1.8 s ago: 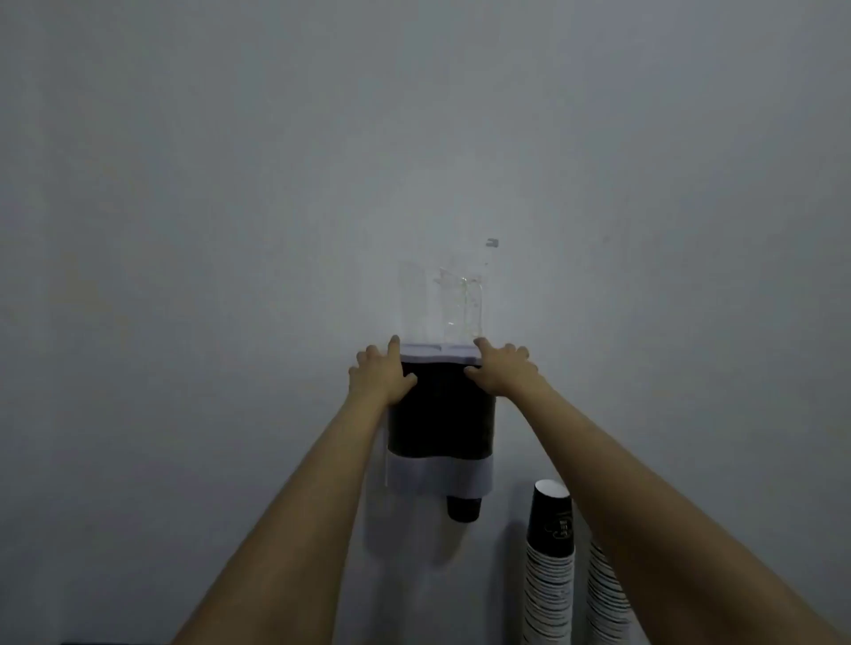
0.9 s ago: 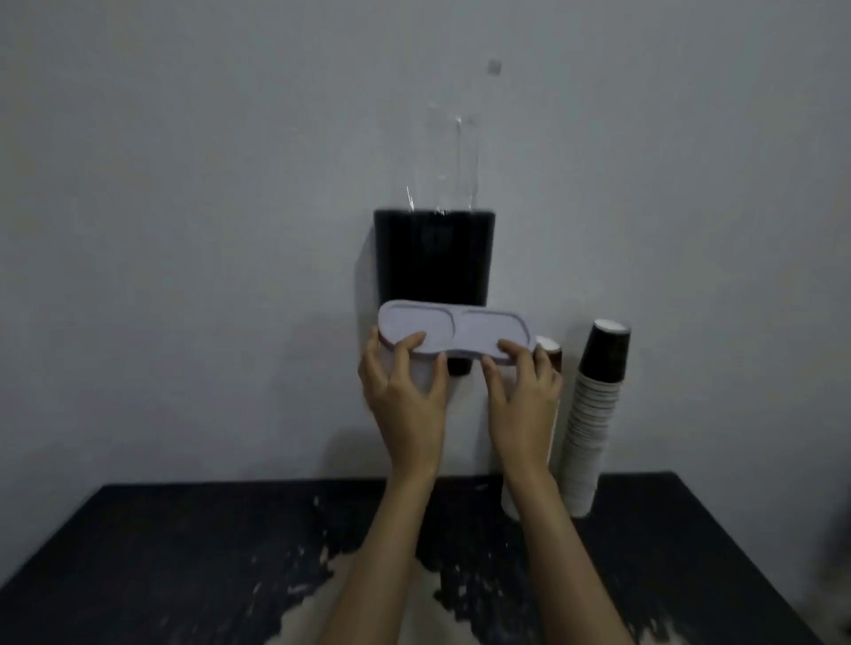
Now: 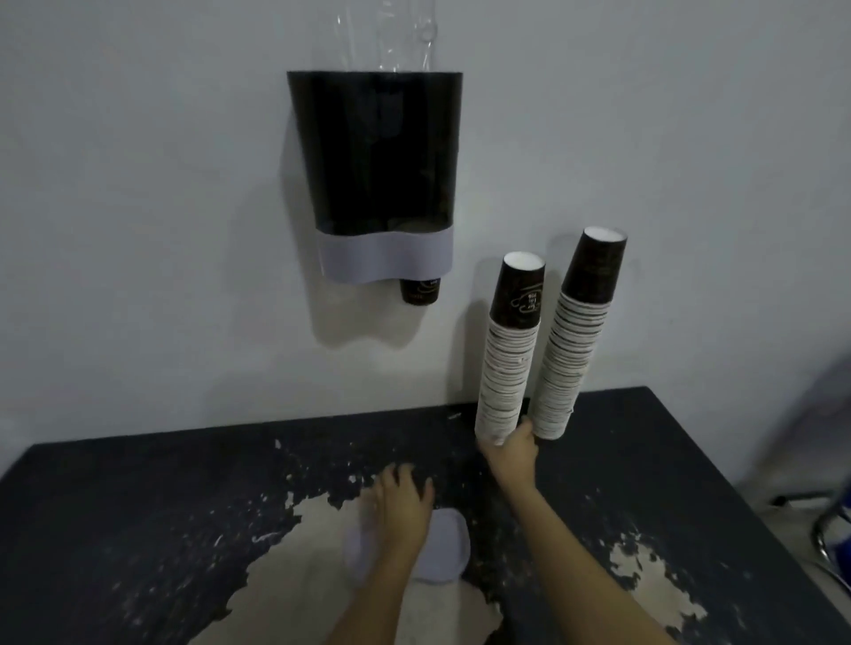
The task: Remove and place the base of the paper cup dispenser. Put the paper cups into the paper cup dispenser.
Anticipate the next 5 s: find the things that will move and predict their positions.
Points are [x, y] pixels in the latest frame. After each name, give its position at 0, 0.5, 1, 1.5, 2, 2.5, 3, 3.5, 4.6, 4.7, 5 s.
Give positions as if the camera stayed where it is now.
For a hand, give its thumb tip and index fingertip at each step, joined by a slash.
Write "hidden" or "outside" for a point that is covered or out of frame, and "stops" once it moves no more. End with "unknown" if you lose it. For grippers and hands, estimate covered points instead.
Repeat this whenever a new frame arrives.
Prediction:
lavender dispenser lid: [414, 545] [451, 516] stops
tall cup stack with gold-logo black top cup: [509, 351] [514, 351] [594, 404] [640, 370] [583, 346] [592, 344] [581, 360] stops
tall stack of mixed paper cups: [576, 334] [576, 334] [576, 334] [580, 334] [536, 333] [536, 341] [526, 355] [518, 379] [479, 342] stops
small bunch of dark brown paper cups: hidden hidden hidden hidden hidden hidden [517, 289] [533, 254] outside outside [333, 109]
left hand: [427, 474]/[409, 462] [535, 353]/[495, 348] [584, 397]/[561, 391] [604, 375]/[535, 323] [556, 358]/[512, 324] [553, 368]/[513, 330] [544, 349]/[496, 306] [557, 346]/[488, 296] [324, 188]/[314, 175] [316, 206]/[307, 193] [312, 232]/[301, 219]
right hand: [477, 445]/[520, 426] [492, 371]/[513, 363] [551, 430]/[595, 416] [608, 395]/[652, 379] [559, 381]/[585, 359] [560, 397]/[574, 397] [509, 329]/[538, 291] [517, 294]/[547, 260] outside outside [271, 55]/[320, 56]

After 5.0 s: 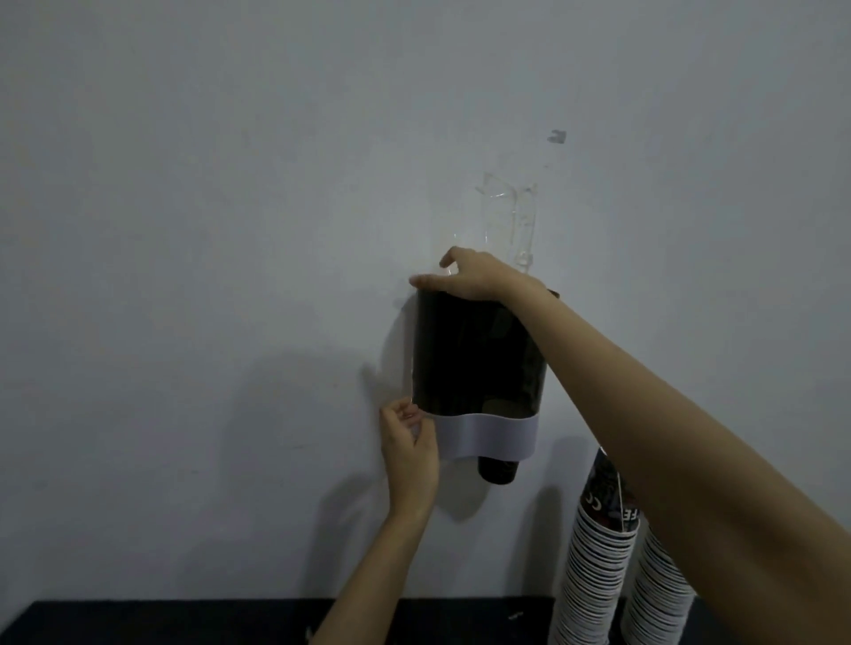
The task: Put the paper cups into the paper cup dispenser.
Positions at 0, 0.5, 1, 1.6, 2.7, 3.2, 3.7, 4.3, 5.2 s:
tall stack of mixed paper cups: [597, 556] [597, 556] [601, 560] [602, 579] [603, 561] [603, 561] [603, 561] [603, 561] [602, 590]
small bunch of dark brown paper cups: [456, 315] [441, 433] stops
small bunch of white-lettered paper cups: [612, 493] [612, 493] [612, 489] [610, 488] [577, 340] [465, 264] [449, 344] [444, 388] [444, 388]
small bunch of dark brown paper cups: hidden hidden hidden hidden [611, 501] [611, 501] [611, 501] [611, 501] [619, 476]
left hand: [422, 410]/[415, 398] [465, 459]/[462, 446] [609, 570]/[568, 519] [612, 562]/[584, 521] [535, 381]/[510, 367] [460, 436]/[413, 404] [455, 454]/[417, 422] [519, 521]/[488, 486] [613, 566]/[579, 521]
right hand: [416, 274]/[443, 269] [516, 282]/[512, 287] [581, 545]/[623, 497] [584, 530]/[612, 509] [607, 339]/[620, 307] [439, 243]/[464, 223] [435, 279]/[457, 290] [592, 362]/[598, 343] [585, 510]/[620, 481]

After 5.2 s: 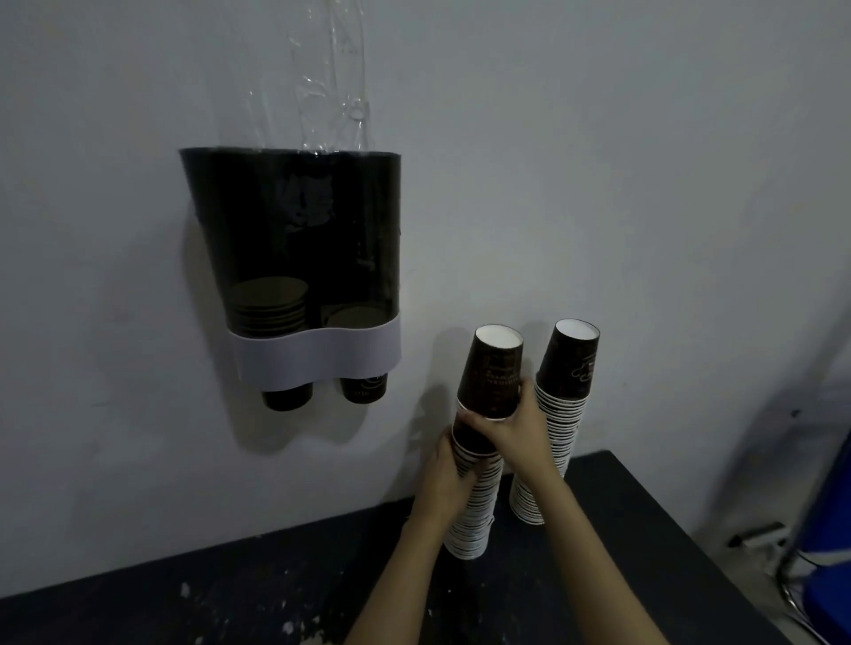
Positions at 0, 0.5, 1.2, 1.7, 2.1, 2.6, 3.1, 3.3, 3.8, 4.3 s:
tall stack of mixed paper cups: [475, 488] [463, 474] stops
small bunch of dark brown paper cups: [491, 374] [475, 353] [208, 45] [237, 184] [244, 213] [248, 228] [251, 233] [254, 239] [264, 282] [264, 282]
left hand: [490, 461]/[460, 422] [451, 354]/[428, 316] [330, 462]/[281, 412] [304, 461]/[258, 413] [306, 461]/[262, 417] [329, 460]/[287, 415] [330, 472]/[287, 424] [328, 473]/[285, 425] [335, 460]/[295, 415] [423, 470]/[396, 434]
right hand: [459, 414]/[495, 377] [477, 417]/[500, 335] outside [181, 108]/[244, 101] [177, 143]/[234, 148] [164, 135]/[236, 160] [164, 147]/[233, 156] [156, 156]/[232, 163] [168, 143]/[222, 160] [457, 278]/[473, 263]

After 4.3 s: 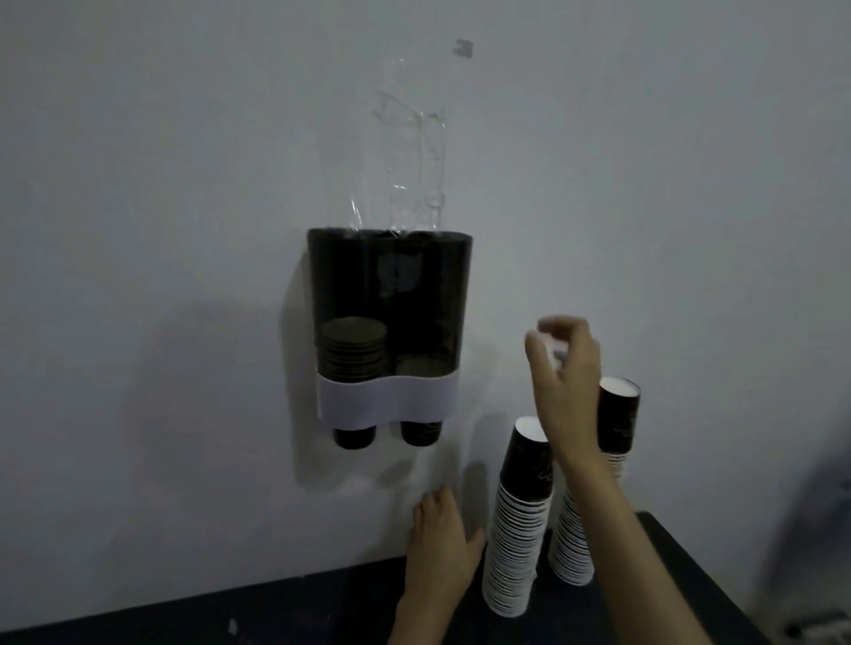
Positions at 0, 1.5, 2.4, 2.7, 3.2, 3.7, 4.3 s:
small bunch of gold-logo black paper cups: [528, 460] [513, 382] [352, 273] [351, 272] [350, 274] [353, 318] [353, 318]
left hand: [480, 513]/[452, 477] [473, 381]/[479, 363] [373, 461]/[343, 430] [380, 457]/[353, 426] [384, 462]/[354, 431] [384, 462]/[350, 426] [519, 540]/[470, 502]
right hand: [523, 338]/[534, 325] [531, 424]/[541, 353] [327, 219]/[341, 220] [319, 224]/[346, 229] [337, 220]/[363, 236] [336, 218]/[349, 232] [505, 521]/[555, 462]

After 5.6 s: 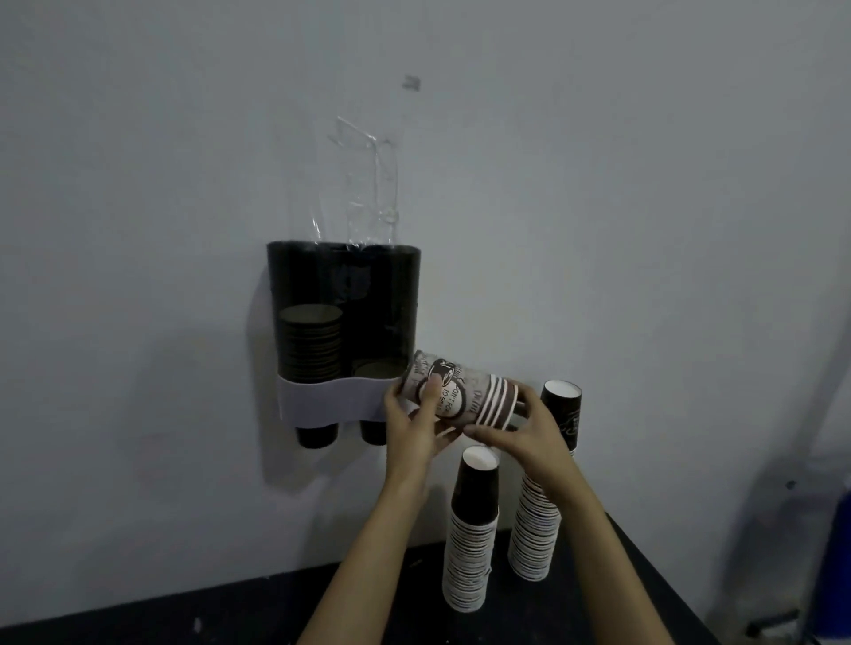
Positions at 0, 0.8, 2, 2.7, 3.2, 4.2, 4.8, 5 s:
tall stack of mixed paper cups: [472, 529] [472, 529] [472, 529] [473, 531] [472, 556] [452, 518] stops
small bunch of grey paper cups: [459, 392] [302, 212] [309, 307] [309, 307] [309, 307] [309, 307] hidden hidden
small bunch of dark brown paper cups: [476, 485] [476, 485] [476, 485] [476, 491] [477, 488] [471, 429] [311, 188] [306, 259]
left hand: [439, 378]/[419, 368] [321, 452]/[322, 436] [336, 473]/[326, 458] [484, 538]/[465, 505] [480, 540]/[464, 510] [451, 404]/[435, 376] [328, 471]/[296, 445] [322, 466]/[288, 438]
right hand: [463, 435]/[493, 382] [277, 202]/[309, 168] [383, 238]/[365, 246] [452, 535]/[481, 490] [447, 521]/[478, 500] [472, 481]/[498, 427] [276, 145]/[320, 148] [278, 224]/[311, 234]

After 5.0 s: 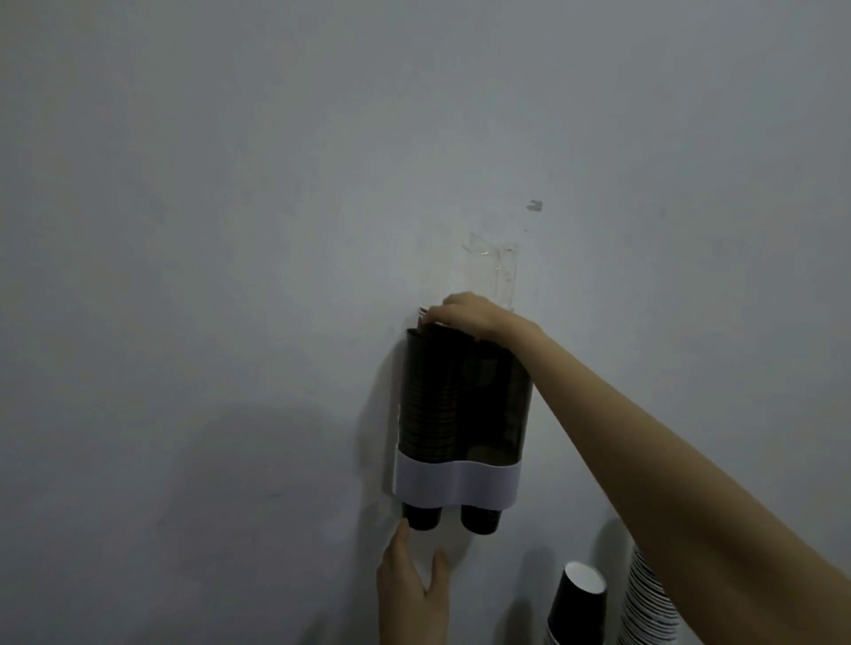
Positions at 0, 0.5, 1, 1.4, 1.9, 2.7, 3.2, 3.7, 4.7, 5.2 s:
tall stack of mixed paper cups: [577, 614] [577, 614] outside outside outside [596, 630] [596, 630] [596, 630] [596, 630] [600, 600]
small bunch of dark brown paper cups: [436, 347] [433, 370] [433, 370] [433, 370] [433, 370] [433, 370] hidden hidden hidden hidden
small bunch of black paper cups: [578, 605] [578, 605] [577, 612] [582, 599] [599, 563] [564, 486] [522, 417] [437, 335] [434, 357] [434, 357]
left hand: [443, 551]/[406, 516] [492, 583]/[462, 546] outside/[520, 605] outside/[564, 620] [593, 633]/[534, 579] [527, 460]/[582, 480] [458, 439]/[521, 457] [406, 493]/[431, 525] outside outside/[563, 634]
right hand: [422, 318]/[441, 325] [553, 401]/[527, 400] outside/[595, 608] [550, 633]/[583, 604] [565, 588]/[594, 557] [566, 535]/[581, 455] [521, 425]/[545, 379] [409, 312]/[441, 293] outside/[601, 623] [555, 635]/[581, 621]

